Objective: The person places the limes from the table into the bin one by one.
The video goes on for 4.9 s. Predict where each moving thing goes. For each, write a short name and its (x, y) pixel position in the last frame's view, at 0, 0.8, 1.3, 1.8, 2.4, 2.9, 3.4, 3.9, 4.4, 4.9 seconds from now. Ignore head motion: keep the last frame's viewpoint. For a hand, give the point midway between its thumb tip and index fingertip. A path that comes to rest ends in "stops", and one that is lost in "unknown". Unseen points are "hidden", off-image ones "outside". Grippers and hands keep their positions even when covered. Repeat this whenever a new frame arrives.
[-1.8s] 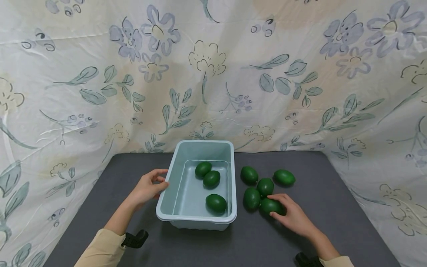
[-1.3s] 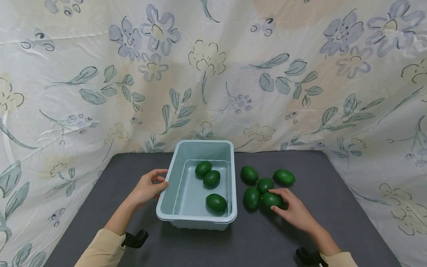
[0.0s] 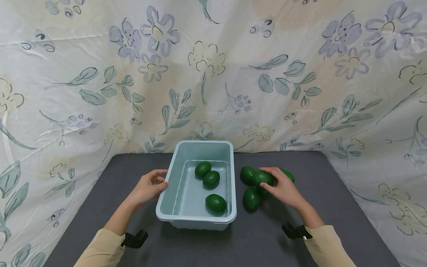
green lime: (263, 179) (250, 160) (239, 152) (227, 148) (212, 149) (203, 151) (196, 155) (213, 214) stops
right hand: (262, 177) (249, 159) (238, 150) (225, 147) (210, 147) (201, 150) (193, 154) (195, 152) (208, 152) (226, 155)

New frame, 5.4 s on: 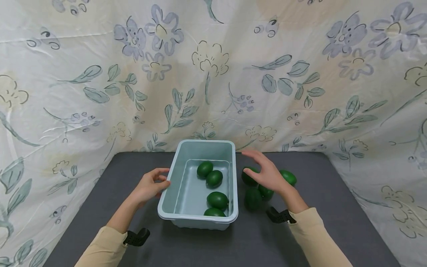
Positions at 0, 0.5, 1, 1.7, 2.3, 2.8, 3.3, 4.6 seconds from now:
green lime: (266, 191) (266, 191) (266, 191) (268, 188) (267, 187) (268, 184) (269, 178) (257, 159)
right hand: (245, 163) (256, 169) (262, 175) (265, 183) (265, 184) (265, 180) (266, 175) (254, 156)

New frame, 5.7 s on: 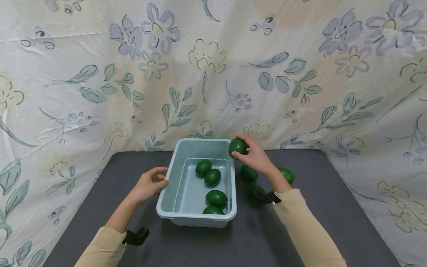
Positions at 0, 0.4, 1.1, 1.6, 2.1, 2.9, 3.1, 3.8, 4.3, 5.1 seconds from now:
green lime: (238, 148) (229, 148) (215, 149) (206, 152) (196, 157) (201, 182) stops
right hand: (235, 145) (227, 145) (212, 146) (202, 148) (192, 154) (191, 156) (195, 155) (221, 162) (240, 172) (253, 185)

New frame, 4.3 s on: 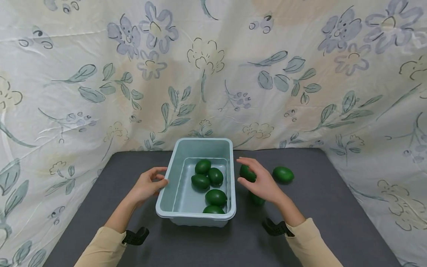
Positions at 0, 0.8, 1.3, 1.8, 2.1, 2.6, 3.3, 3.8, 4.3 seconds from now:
green lime: (257, 198) (257, 198) (257, 195) (258, 194) (257, 194) (258, 193) (255, 178) (255, 170) (254, 161)
right hand: (239, 171) (252, 184) (255, 190) (255, 192) (254, 193) (255, 191) (252, 176) (253, 168) (252, 159)

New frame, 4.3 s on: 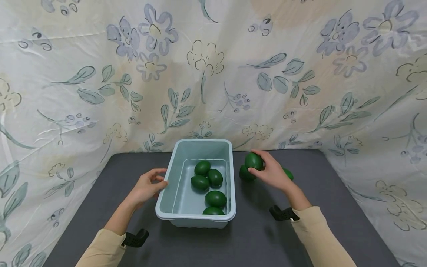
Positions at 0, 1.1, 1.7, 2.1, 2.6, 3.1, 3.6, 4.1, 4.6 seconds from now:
green lime: (254, 162) (232, 148) (214, 149) (205, 151) (196, 157) (189, 162) (190, 199) stops
right hand: (252, 160) (229, 146) (211, 147) (201, 149) (192, 155) (185, 160) (185, 161) (191, 156) (209, 152)

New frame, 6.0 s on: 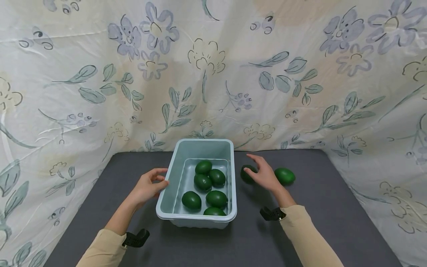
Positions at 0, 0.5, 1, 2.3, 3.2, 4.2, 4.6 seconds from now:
green lime: (249, 174) (249, 174) (249, 173) (250, 165) (247, 155) (233, 144) (223, 143)
right hand: (247, 162) (249, 167) (249, 171) (250, 162) (248, 153) (234, 143) (223, 142)

